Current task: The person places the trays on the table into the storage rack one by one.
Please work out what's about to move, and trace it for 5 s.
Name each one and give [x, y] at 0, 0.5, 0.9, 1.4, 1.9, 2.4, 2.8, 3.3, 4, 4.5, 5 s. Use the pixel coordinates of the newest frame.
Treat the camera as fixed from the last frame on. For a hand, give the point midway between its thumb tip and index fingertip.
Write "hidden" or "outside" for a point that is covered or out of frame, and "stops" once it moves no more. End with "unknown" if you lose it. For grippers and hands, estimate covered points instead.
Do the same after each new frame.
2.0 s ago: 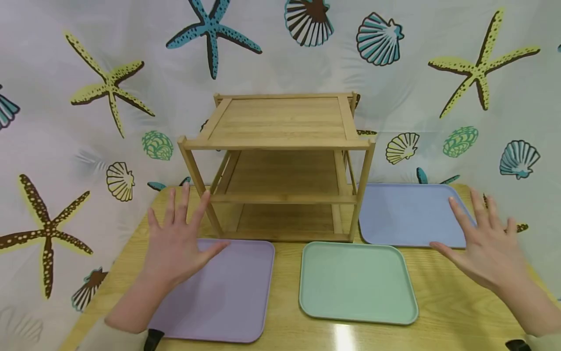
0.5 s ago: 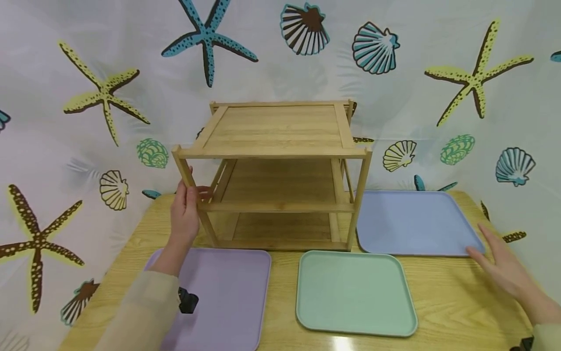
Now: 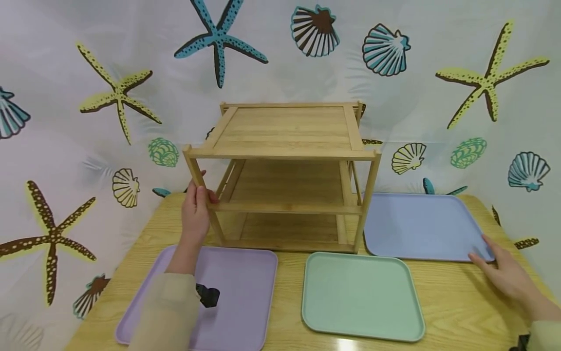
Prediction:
blue plastic tray: [425, 227] [424, 227] [422, 228] [420, 231] [435, 228] [455, 227] [479, 192] [474, 143] [390, 126] [348, 128] [323, 128]
right hand: [442, 235] [442, 232] [439, 231] [445, 232] [462, 228] [484, 239] [502, 224] [507, 185] [430, 150] [390, 142] [363, 136]

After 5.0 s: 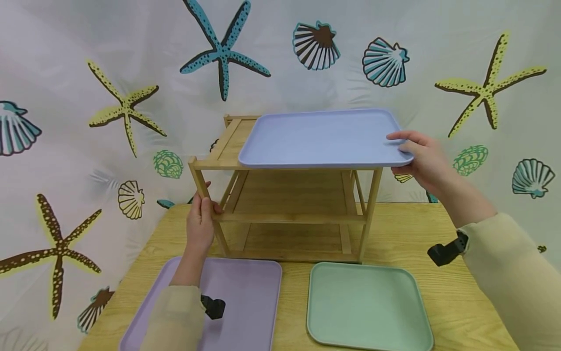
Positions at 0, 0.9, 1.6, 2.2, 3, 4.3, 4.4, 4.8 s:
blue plastic tray: [325, 137] [320, 137] [295, 135] [289, 134] stops
right hand: [365, 145] [360, 159] [332, 159] [326, 158] [379, 198] [386, 297] [387, 296] [390, 290]

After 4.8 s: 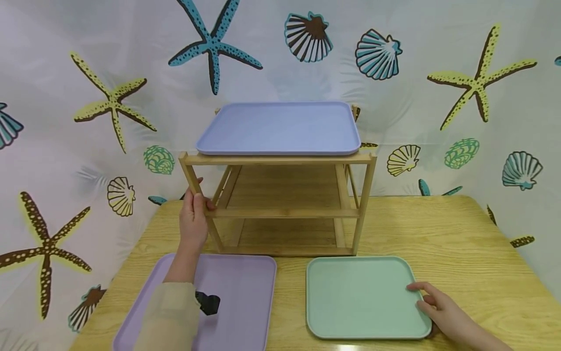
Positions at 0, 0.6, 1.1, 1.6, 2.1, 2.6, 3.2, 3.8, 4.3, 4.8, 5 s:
green plastic tray: [366, 296] [375, 287] [370, 272] [332, 265] [299, 233] [291, 218] [289, 206] [288, 196] [284, 185] stops
right hand: [383, 283] [389, 275] [391, 261] [359, 252] [332, 227] [320, 214] [313, 211] [311, 212] [302, 203] stops

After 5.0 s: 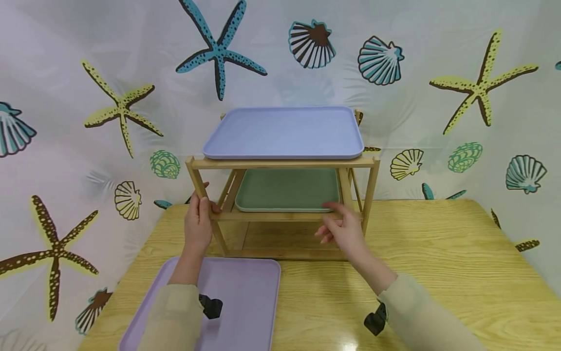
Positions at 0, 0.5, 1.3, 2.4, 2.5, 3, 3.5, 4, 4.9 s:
purple plastic tray: [207, 306] [207, 306] [207, 306] [218, 307] [219, 306] [228, 306] [247, 297] [272, 297] [293, 283]
right hand: [304, 207] [285, 256] [257, 292] [265, 283] [263, 283] [270, 285] [289, 277] [312, 278] [329, 269]

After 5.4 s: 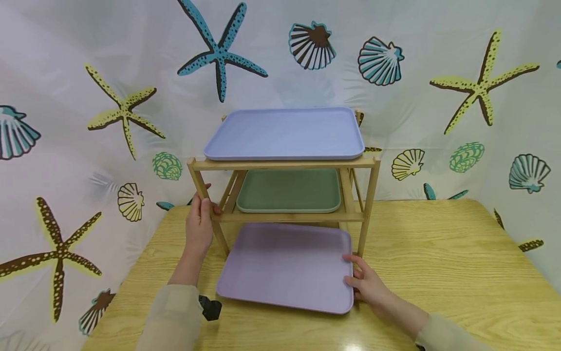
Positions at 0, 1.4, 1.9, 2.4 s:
purple plastic tray: [290, 265] [289, 242] [289, 231] [290, 230]
right hand: [323, 257] [319, 260] [316, 248] [315, 243]

